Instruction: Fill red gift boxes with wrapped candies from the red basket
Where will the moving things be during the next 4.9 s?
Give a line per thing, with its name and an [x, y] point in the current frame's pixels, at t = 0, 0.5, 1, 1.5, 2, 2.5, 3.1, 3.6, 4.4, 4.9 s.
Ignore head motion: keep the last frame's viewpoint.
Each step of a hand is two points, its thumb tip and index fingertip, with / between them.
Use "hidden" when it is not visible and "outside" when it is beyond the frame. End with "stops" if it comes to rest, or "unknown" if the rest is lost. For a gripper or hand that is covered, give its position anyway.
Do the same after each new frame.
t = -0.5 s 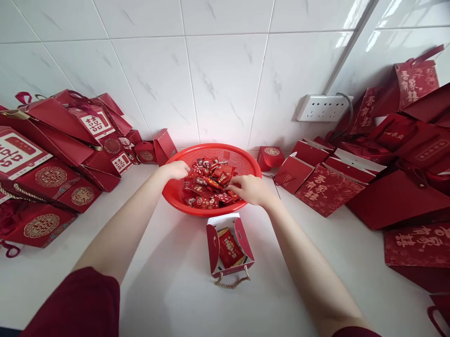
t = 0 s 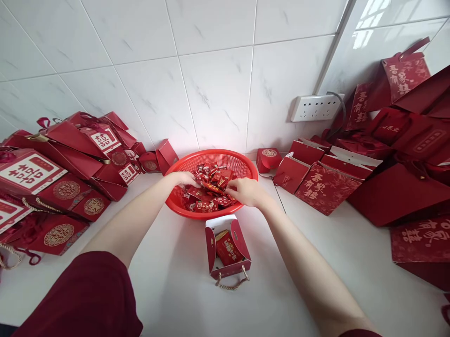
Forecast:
small red gift box with rope handle: [227, 249] [227, 249] [227, 249] [229, 270] [227, 258] [232, 251] [236, 248] [239, 247] [243, 252] [238, 251]
orange-red wrapped candy: hidden [187, 175] [222, 223] [204, 284] [199, 273] [226, 251] hidden hidden hidden hidden
left hand: [201, 186]/[198, 185] [193, 179]/[186, 179] [213, 216]/[212, 220] [207, 270]/[197, 280] [205, 256]/[198, 271] [219, 242]/[213, 243] [214, 236]/[214, 236] [227, 252]/[224, 218] [236, 269]/[245, 223] [240, 278]/[239, 238]
right hand: [229, 190]/[233, 196] [228, 189]/[233, 196] [230, 189]/[237, 196] [232, 190]/[236, 194] [233, 189]/[236, 194] [232, 189]/[235, 194] [232, 240]/[226, 222] [254, 222]/[244, 221] [248, 241]/[248, 227] [239, 252]/[249, 242]

